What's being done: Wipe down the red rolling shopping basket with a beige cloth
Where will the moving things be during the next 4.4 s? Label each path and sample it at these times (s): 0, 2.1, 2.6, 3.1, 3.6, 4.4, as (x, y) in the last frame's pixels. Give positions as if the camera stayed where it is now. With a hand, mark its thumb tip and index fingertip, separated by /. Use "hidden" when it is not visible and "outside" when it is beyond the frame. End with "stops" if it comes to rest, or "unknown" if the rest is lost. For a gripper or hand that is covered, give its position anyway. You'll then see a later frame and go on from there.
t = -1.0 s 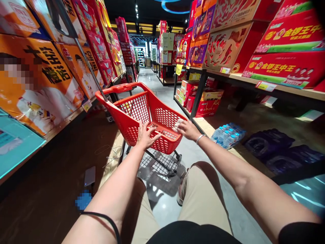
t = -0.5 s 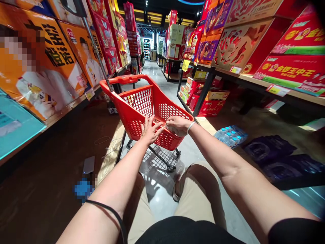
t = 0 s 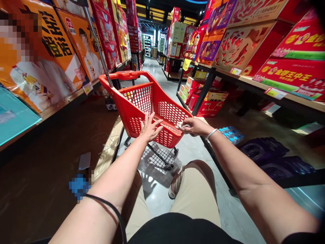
beige cloth: (182, 127) (179, 138) (194, 116) (177, 142) (181, 127) (168, 132)
left hand: (161, 127)/(162, 121) (178, 137)/(177, 135) (172, 137)/(174, 137) (168, 140)/(170, 139) (166, 141)/(168, 140) (149, 140)/(154, 133)
right hand: (183, 131)/(182, 129) (180, 134)/(182, 132) (190, 124)/(196, 115) (175, 144)/(173, 139) (182, 132)/(178, 131) (171, 133)/(169, 132)

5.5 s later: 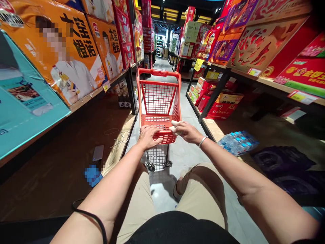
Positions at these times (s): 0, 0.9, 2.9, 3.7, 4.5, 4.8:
beige cloth: (174, 127) (176, 118) (165, 155) (175, 125) (163, 127) (175, 110)
left hand: (162, 139)/(161, 132) (160, 138)/(163, 132) (159, 143)/(168, 135) (163, 144)/(166, 136) (161, 146)/(160, 142) (162, 149)/(161, 144)
right hand: (178, 133)/(173, 133) (178, 123)/(175, 121) (165, 148)/(167, 146) (171, 137)/(169, 131) (161, 136)/(159, 136) (170, 116)/(168, 116)

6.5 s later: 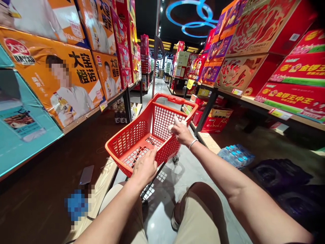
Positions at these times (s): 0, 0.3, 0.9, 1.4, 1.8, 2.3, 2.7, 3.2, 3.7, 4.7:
red rolling shopping basket: (150, 134) (149, 134) (150, 134) (152, 133) (152, 133) (156, 132) (159, 133) stops
beige cloth: (176, 125) (175, 123) (176, 124) (181, 127) (184, 128) (179, 143) (188, 131) (191, 132) (181, 156) (160, 147)
left hand: (153, 160)/(156, 147) (149, 158)/(156, 145) (151, 158)/(158, 145) (156, 156)/(159, 146) (156, 160)/(157, 146) (151, 158)/(152, 145) (152, 158)/(153, 146) (153, 158)/(153, 146) (151, 158)/(154, 146) (149, 149)/(154, 149)

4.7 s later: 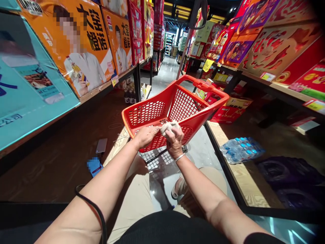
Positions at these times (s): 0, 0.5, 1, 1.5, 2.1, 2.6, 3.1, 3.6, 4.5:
beige cloth: (169, 128) (160, 138) (170, 146) (203, 106) (199, 108) (201, 105) (194, 113) (221, 110) (196, 123)
left hand: (159, 127)/(163, 129) (158, 124)/(162, 129) (160, 125)/(162, 130) (159, 134)/(160, 127) (153, 127)/(155, 124) (156, 124)/(157, 117) (186, 121)/(187, 112) (187, 116)/(185, 115) (179, 115)/(182, 114)
right hand: (168, 139)/(165, 134) (152, 147)/(147, 145) (167, 149)/(164, 150) (202, 116)/(198, 111) (205, 111)/(200, 109) (202, 107)/(201, 105) (200, 118)/(193, 116) (223, 120)/(217, 111) (190, 133)/(185, 129)

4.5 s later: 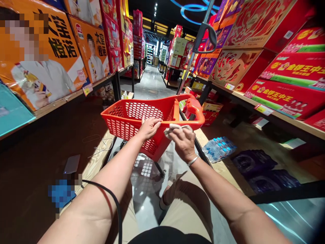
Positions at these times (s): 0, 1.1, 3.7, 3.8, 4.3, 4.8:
beige cloth: (176, 130) (199, 108) (190, 108) (193, 111) (200, 109) (193, 99)
left hand: (160, 123)/(163, 122) (177, 134)/(176, 129) (173, 142)/(175, 135) (173, 142)/(175, 134) (172, 140)/(173, 134) (176, 143)/(172, 136)
right hand: (172, 140)/(166, 136) (199, 111)/(198, 109) (188, 111)/(189, 112) (192, 112)/(192, 113) (198, 110)/(197, 110) (194, 102)/(193, 101)

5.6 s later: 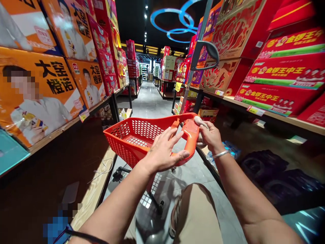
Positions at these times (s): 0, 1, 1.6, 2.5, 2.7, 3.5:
red rolling shopping basket: (148, 139) (165, 132) (162, 134) (164, 134) (162, 134) (170, 136)
beige cloth: (200, 122) (193, 112) (200, 133) (196, 143) (193, 139) (181, 134)
left hand: (189, 154)/(183, 133) (199, 151)/(193, 128) (197, 134)/(192, 124) (190, 125)/(186, 116) (164, 125)/(161, 123) (161, 149)/(157, 146)
right hand: (200, 126)/(198, 123) (192, 112)/(190, 113) (199, 138)/(198, 131) (180, 155)/(196, 138) (185, 144)/(190, 138) (176, 142)/(176, 135)

